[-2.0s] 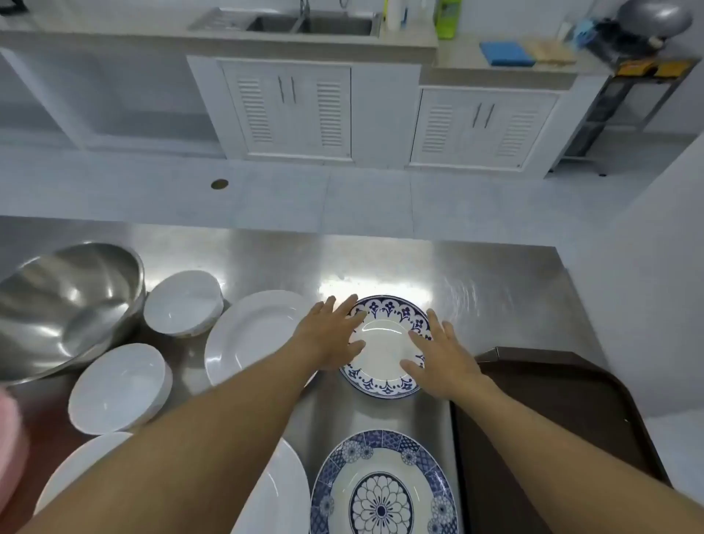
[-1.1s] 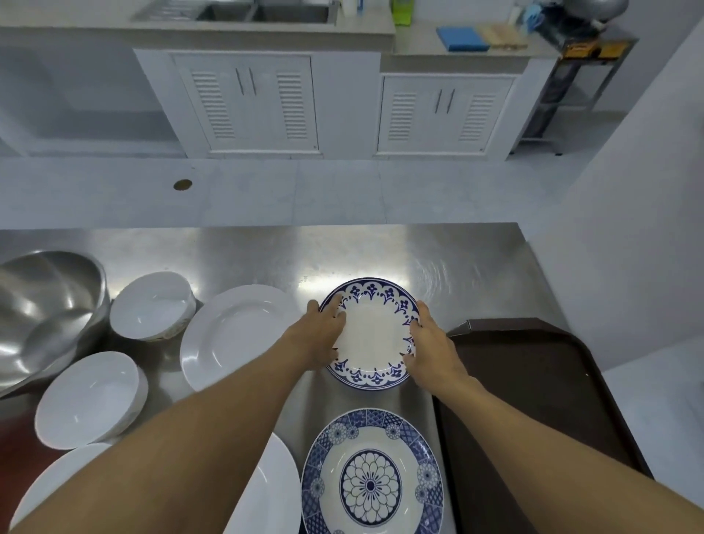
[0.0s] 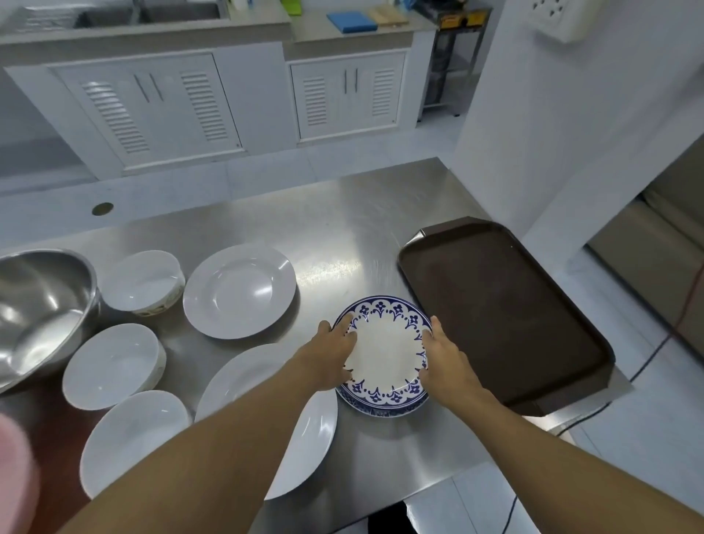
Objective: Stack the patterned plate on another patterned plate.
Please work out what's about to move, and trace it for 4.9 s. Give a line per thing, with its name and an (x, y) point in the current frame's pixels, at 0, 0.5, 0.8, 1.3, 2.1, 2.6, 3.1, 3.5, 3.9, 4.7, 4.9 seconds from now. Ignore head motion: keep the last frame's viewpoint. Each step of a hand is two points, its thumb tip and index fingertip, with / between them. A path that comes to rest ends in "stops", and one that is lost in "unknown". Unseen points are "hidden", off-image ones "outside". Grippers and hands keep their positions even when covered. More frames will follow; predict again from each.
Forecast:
blue fleur-patterned plate: (383, 351) (386, 353) (385, 353) (372, 331) (251, 276) (252, 279) (258, 284) (258, 283) (256, 305) (274, 398) (274, 412)
blue plate with flower medallion: (383, 363) (383, 363) (384, 364) (373, 343) (261, 291) (262, 294) hidden hidden hidden hidden hidden
white deep plate: (240, 291) (240, 291) (240, 291) (240, 291) (240, 291) (240, 291) (240, 291) (257, 286) (252, 304) (273, 391) (274, 405)
left hand: (346, 370)/(349, 334) (349, 373)/(359, 315) (352, 377)/(361, 311) (344, 356)/(342, 294) (243, 306)/(210, 263) (244, 313)/(215, 276) (246, 313)/(219, 275) (241, 314)/(214, 271) (236, 343)/(198, 285) (251, 431)/(226, 350) (249, 439)/(229, 357)
right hand: (427, 368)/(425, 336) (424, 365)/(430, 318) (423, 359)/(426, 336) (418, 326)/(409, 286) (295, 261)/(282, 248) (294, 264)/(283, 252) (298, 273)/(287, 247) (299, 266)/(283, 254) (292, 285)/(282, 269) (319, 371)/(319, 353) (321, 386)/(319, 369)

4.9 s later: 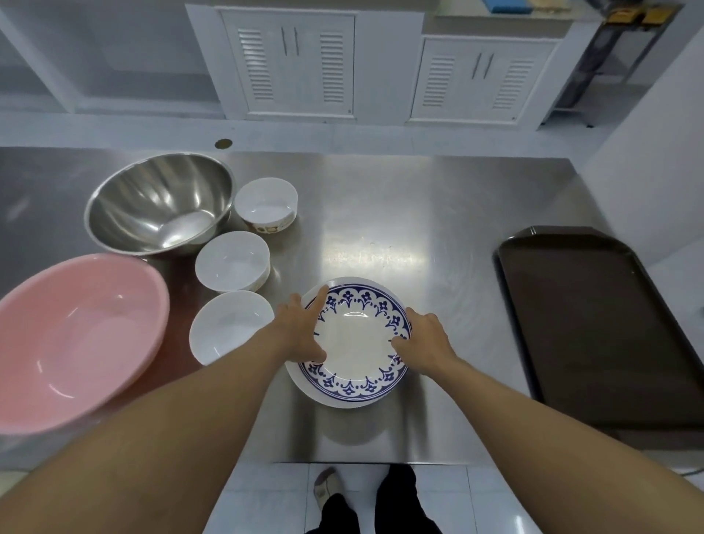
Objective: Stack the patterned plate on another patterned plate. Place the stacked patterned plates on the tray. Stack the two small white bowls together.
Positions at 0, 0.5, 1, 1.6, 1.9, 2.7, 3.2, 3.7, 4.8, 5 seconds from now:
blue fleur-patterned plate: (354, 341) (371, 347) (414, 331) (526, 288) (554, 280) (562, 281) (552, 264) stops
white deep plate: (353, 337) (371, 343) (418, 325) (544, 276) (574, 266) (582, 266) hidden hidden hidden hidden
large white plate: (348, 349) (367, 351) (411, 334) (526, 289) (555, 280) (564, 278) (559, 274) stops
small white bowl with yellow motif: (266, 204) (266, 204) (266, 204) (266, 204) (266, 204) (266, 204) (266, 204) (266, 204) (266, 204) (295, 216)
left hand: (326, 357)/(325, 284) (343, 360)/(346, 290) (385, 337)/(388, 273) (500, 288)/(504, 231) (531, 278)/(532, 227) (538, 264)/(538, 221) (487, 200)/(478, 170) (387, 195)/(374, 167) (272, 232)/(261, 210) (276, 231)/(265, 207)
right hand: (398, 336)/(398, 322) (417, 346)/(420, 331) (465, 331)/(464, 299) (569, 291)/(571, 264) (597, 281)/(597, 258) (589, 266)/(599, 250) (537, 211)/(552, 191) (437, 194)/(449, 173) (287, 213)/(294, 218) (308, 219)/(319, 225)

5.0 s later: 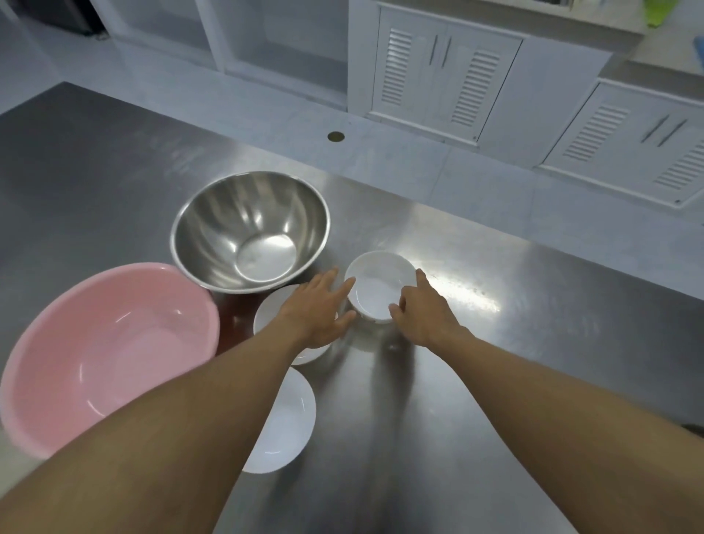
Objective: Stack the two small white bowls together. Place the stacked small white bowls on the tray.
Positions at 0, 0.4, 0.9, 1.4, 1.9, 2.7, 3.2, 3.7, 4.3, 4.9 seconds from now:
small white bowl with yellow motif: (381, 285) (385, 318) (338, 299) (305, 323) (314, 326) (262, 383) (293, 413) (383, 408) (607, 494) outside
small white bowl: (293, 324) (293, 324) (293, 324) (293, 324) (314, 330) (264, 389) (295, 416) (380, 414) (595, 494) outside
plain white bowl: (272, 418) (272, 418) (272, 418) (272, 418) (272, 418) (272, 418) (272, 418) (378, 418) (587, 495) outside
left hand: (353, 310)/(351, 272) (359, 339)/(355, 284) (325, 352)/(317, 265) (294, 373)/(286, 290) (297, 374)/(297, 296) (253, 456)/(241, 330) (282, 484)/(273, 360) (366, 431)/(367, 352) (562, 455)/(578, 400) outside
right hand: (394, 305)/(404, 313) (427, 333)/(423, 318) (379, 306)/(373, 284) (341, 324)/(333, 299) (347, 331)/(349, 304) (296, 365)/(291, 356) (324, 392)/(322, 369) (427, 402)/(404, 367) (655, 497)/(638, 436) outside

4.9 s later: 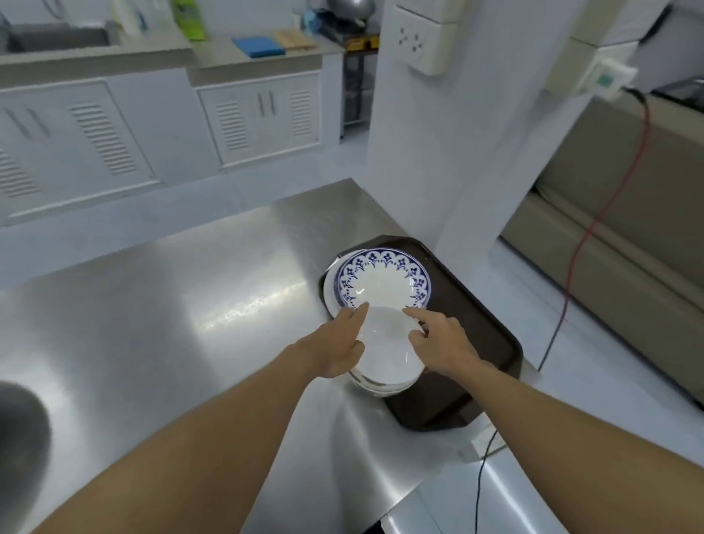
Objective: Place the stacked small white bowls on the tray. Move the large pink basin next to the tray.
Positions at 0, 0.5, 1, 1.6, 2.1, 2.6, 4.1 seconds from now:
small white bowl with yellow motif: (386, 346) (423, 355) stops
small white bowl: (385, 353) (422, 361) stops
plain white bowl: (384, 359) (421, 365) stops
left hand: (361, 339)/(363, 302) (393, 354)/(398, 314) (387, 319)/(384, 283) (268, 269)/(251, 240) (141, 308)/(109, 281) outside outside
right hand: (416, 333)/(405, 310) (458, 345)/(446, 320) (433, 312)/(433, 288) (320, 261)/(334, 229) (208, 283)/(217, 247) (32, 379)/(47, 330) outside

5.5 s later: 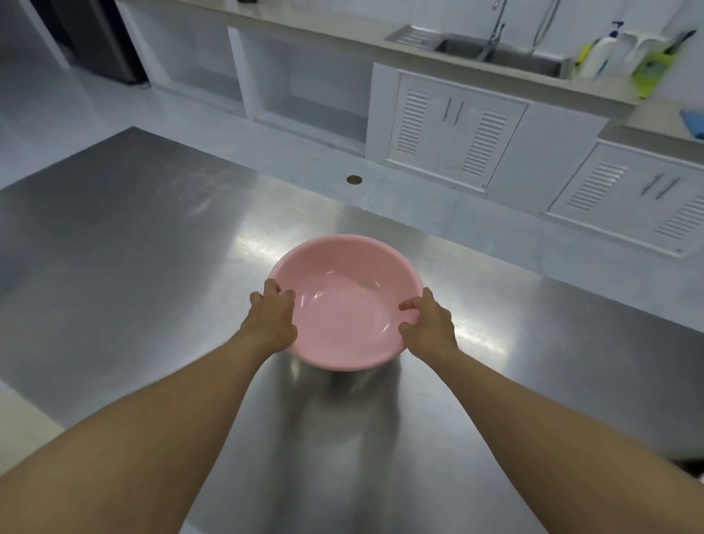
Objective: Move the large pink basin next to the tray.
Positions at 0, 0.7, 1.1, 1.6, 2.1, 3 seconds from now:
large pink basin: (345, 302) (437, 375) (515, 395) (577, 397) (633, 387) outside
left hand: (284, 324)/(287, 300) (370, 362)/(380, 331) (457, 381)/(463, 348) (534, 392)/(528, 354) (609, 382)/(595, 338) outside/(703, 361)
right hand: (407, 326)/(402, 307) (544, 417)/(524, 388) (637, 445)/(613, 408) outside/(670, 405) outside outside

